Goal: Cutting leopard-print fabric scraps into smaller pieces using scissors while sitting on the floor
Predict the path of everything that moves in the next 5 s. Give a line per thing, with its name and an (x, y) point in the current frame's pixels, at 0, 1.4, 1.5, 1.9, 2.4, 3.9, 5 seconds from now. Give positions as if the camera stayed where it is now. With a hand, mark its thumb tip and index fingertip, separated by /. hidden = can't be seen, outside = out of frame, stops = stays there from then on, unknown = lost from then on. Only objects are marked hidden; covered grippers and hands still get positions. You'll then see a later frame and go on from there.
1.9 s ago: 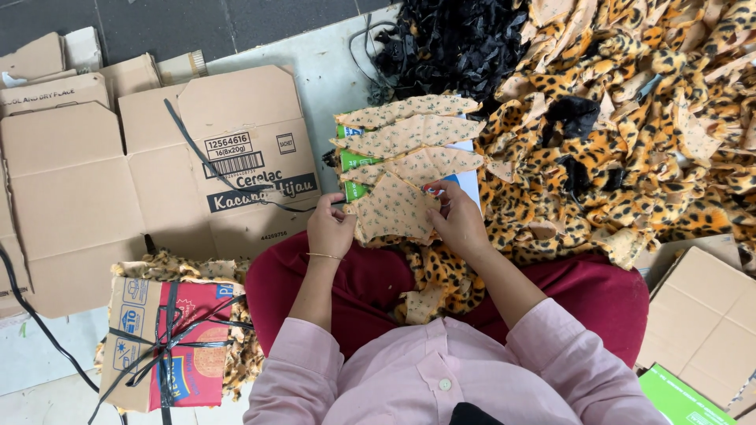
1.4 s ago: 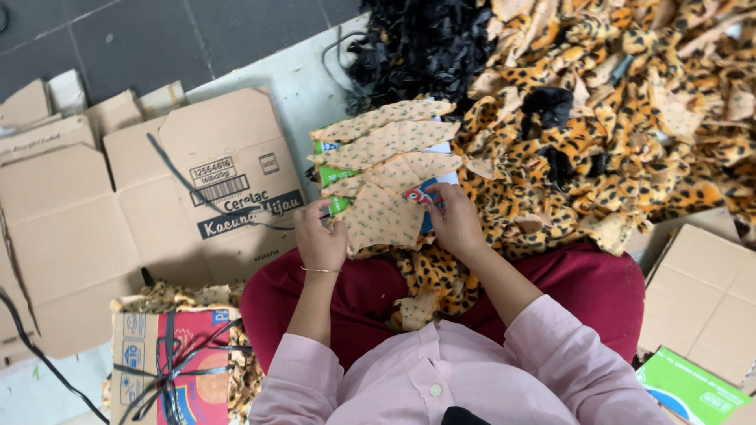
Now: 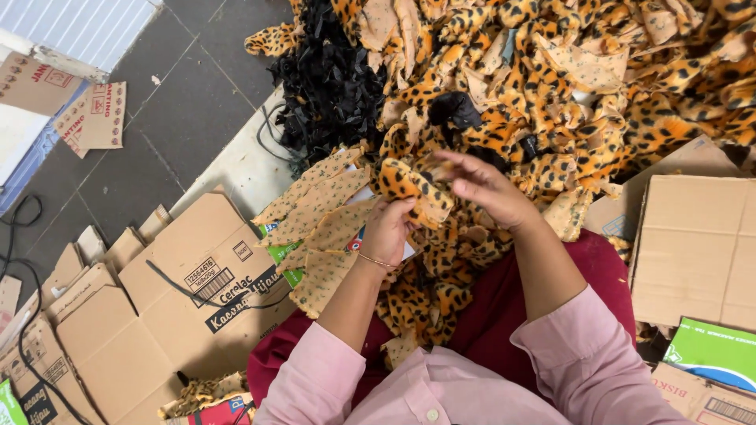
oblong leopard-print scrap: (415, 194) (383, 236) (384, 241) (383, 241) (387, 247) (376, 258) (376, 258)
left hand: (414, 199)/(409, 196) (348, 264)/(345, 242) (348, 270)/(344, 249) (345, 273)/(338, 250) (356, 280)/(352, 258) (429, 253)/(427, 227) (398, 253)/(397, 244)
right hand: (450, 182)/(432, 150) (397, 243)/(386, 225) (395, 238)/(392, 216) (394, 233)/(394, 214) (400, 238)/(400, 214) (460, 217)/(465, 213) (412, 228)/(414, 204)

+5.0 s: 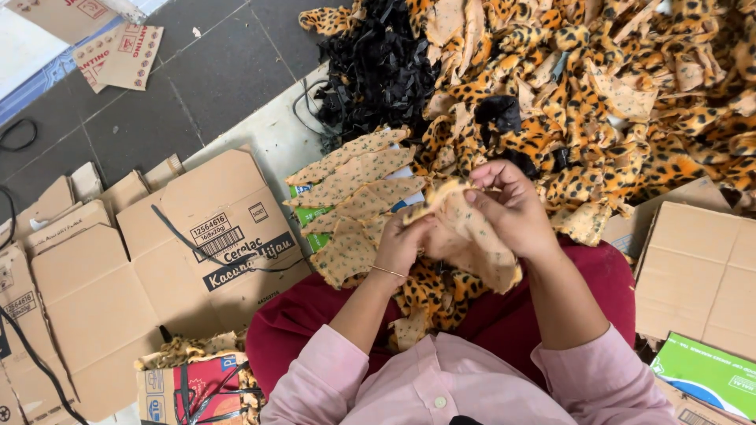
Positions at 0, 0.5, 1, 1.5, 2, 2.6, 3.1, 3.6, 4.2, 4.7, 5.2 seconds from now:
large rounded leopard-print scrap: (467, 234) (395, 236) (395, 198) (397, 184) (391, 179) (387, 173) (382, 177) stops
left hand: (443, 219)/(439, 213) (354, 228)/(356, 224) (370, 168)/(361, 168) (365, 161)/(356, 142) (357, 157)/(360, 146) (413, 200)/(400, 165) (452, 202)/(453, 165) (502, 249)/(506, 222) (486, 216)/(473, 164) (479, 273)/(476, 239) (494, 251)/(463, 209)
right hand: (465, 194)/(471, 173) (424, 243)/(421, 231) (419, 224)/(425, 217) (413, 212)/(437, 187) (411, 224)/(408, 209) (409, 230)/(407, 222) (500, 177)/(507, 164) (529, 178)/(529, 155) (486, 208)/(486, 197) (473, 241)/(481, 216) (503, 217)/(502, 209)

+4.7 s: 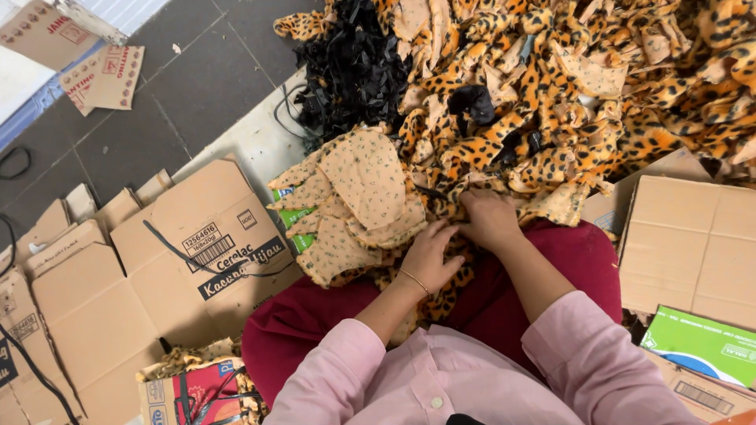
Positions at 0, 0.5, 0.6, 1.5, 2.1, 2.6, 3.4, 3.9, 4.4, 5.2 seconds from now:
narrow leopard-print scrap: (472, 195) (472, 205) (469, 205) (362, 245) (319, 234) (289, 228) stops
small tapered leopard-print scrap: hidden hidden hidden hidden hidden hidden hidden hidden (463, 203) (381, 224)
left hand: (463, 259)/(459, 226) (471, 234)/(440, 196) (470, 227)/(457, 215) (344, 249)/(329, 225) (317, 252)/(310, 240) (308, 263)/(292, 250) (312, 260)/(315, 251) (337, 262)/(337, 255) (397, 264)/(393, 251) (351, 247)/(333, 227)
right hand: (456, 228)/(463, 204) (476, 200)/(476, 192) (474, 205)/(474, 201) (378, 246)/(373, 249) (307, 202)/(316, 189) (265, 191)/(250, 174) (271, 187)/(260, 178) (386, 181)/(379, 171) (459, 219)/(457, 208) (364, 210)/(356, 190)

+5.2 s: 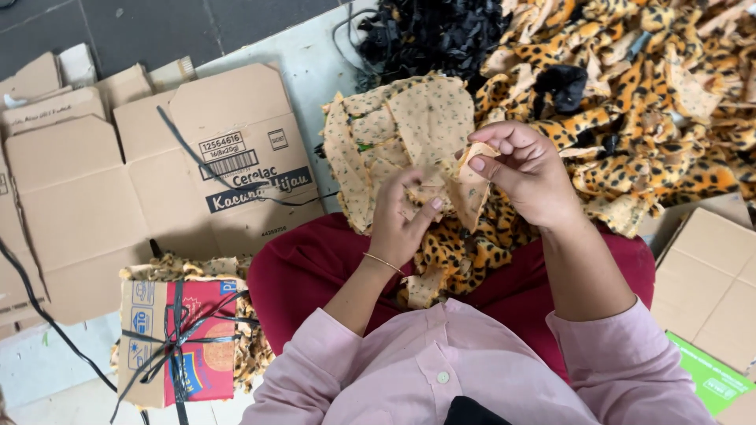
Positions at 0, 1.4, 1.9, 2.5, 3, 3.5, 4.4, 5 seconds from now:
small tapered leopard-print scrap: (471, 183) (365, 132) (372, 130) (375, 143) stops
long leopard-print fabric strip: (569, 129) (569, 129) (569, 129) (569, 129) (569, 129) (569, 129) (554, 119) (550, 126)
left hand: (442, 198)/(423, 172) (370, 175)/(363, 160) (390, 185)/(383, 170) (463, 240)/(465, 226) (469, 250)/(474, 216) (471, 270)/(478, 240) (473, 252)/(478, 219) (475, 254)/(480, 225)
right hand: (471, 162)/(472, 138) (378, 141)/(363, 116) (395, 147)/(391, 134) (487, 236)/(497, 226) (492, 244)/(489, 240) (503, 207)/(519, 161) (566, 137)/(566, 127) (533, 152)/(556, 132)

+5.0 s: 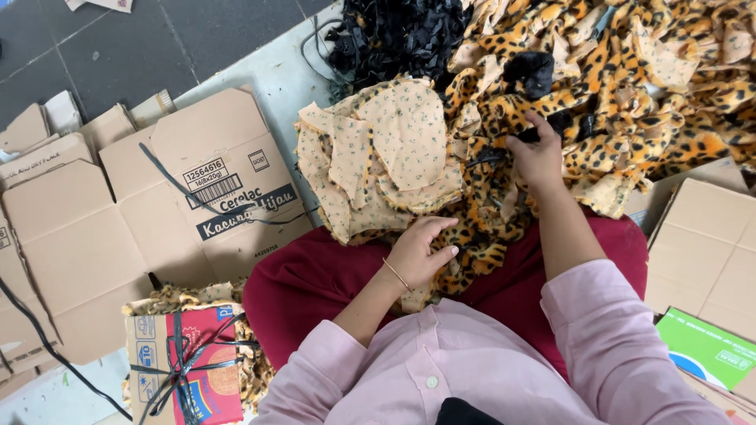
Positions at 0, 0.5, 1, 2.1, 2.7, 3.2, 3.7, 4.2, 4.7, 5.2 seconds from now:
long leopard-print fabric strip: (526, 111) (538, 109) (538, 109) (538, 109) (538, 109) (545, 75) (524, 96) (516, 101) stops
black-handled scissors: hidden hidden hidden (516, 166) (539, 150) (552, 138) (534, 143) (549, 140) (518, 152) (518, 159)
left hand: (457, 251)/(459, 222) (459, 235)/(462, 210) (456, 256)/(459, 234) (518, 173)/(516, 174) (545, 108)/(531, 108) (556, 60)/(508, 52) (508, 114)/(512, 83) (512, 116)/(507, 93) (485, 102)/(483, 99) (511, 121)/(501, 101)
right hand: (508, 141)/(529, 117) (507, 194)/(508, 188) (521, 185)/(518, 183) (530, 170)/(541, 162) (528, 163)/(533, 154) (547, 150)/(538, 147) (538, 157)/(517, 153) (553, 159)/(527, 144) (519, 177)/(504, 158) (514, 182)/(506, 161)

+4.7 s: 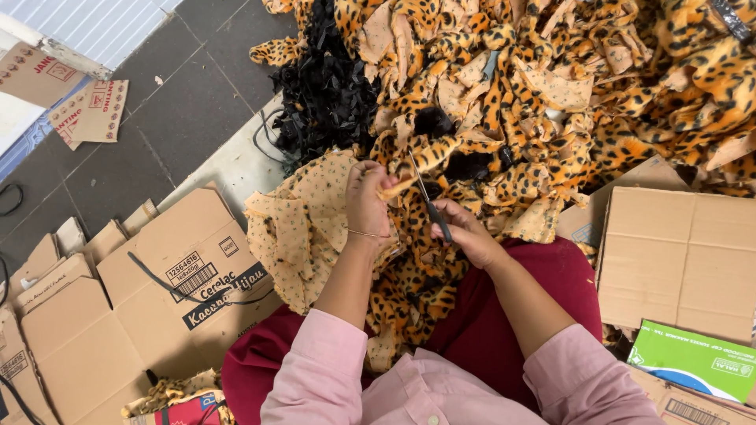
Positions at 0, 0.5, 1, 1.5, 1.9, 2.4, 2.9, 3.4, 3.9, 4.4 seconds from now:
long leopard-print fabric strip: (423, 163) (424, 160) (412, 163) (410, 180) (407, 184) (406, 190) (405, 199) (410, 223) (434, 212) (398, 218)
black-handled scissors: (430, 203) (427, 211) (435, 202) (425, 208) (424, 211) (425, 212) (424, 217) (425, 205) (454, 189) (447, 195)
left hand: (382, 169)/(378, 167) (414, 178)/(403, 161) (390, 161)/(390, 161) (407, 198)/(399, 191) (411, 200)/(400, 196) (412, 209)/(403, 201) (414, 207)/(407, 202) (420, 216)/(411, 212) (434, 218)/(429, 216) (375, 198)/(376, 196)
right hand: (432, 227)/(423, 209) (425, 234)/(420, 213) (437, 220)/(429, 206) (435, 228)/(422, 217) (431, 237)/(423, 221) (429, 236)/(425, 220) (427, 240)/(423, 225) (429, 232)/(425, 217) (426, 222)/(435, 197) (429, 234)/(432, 211)

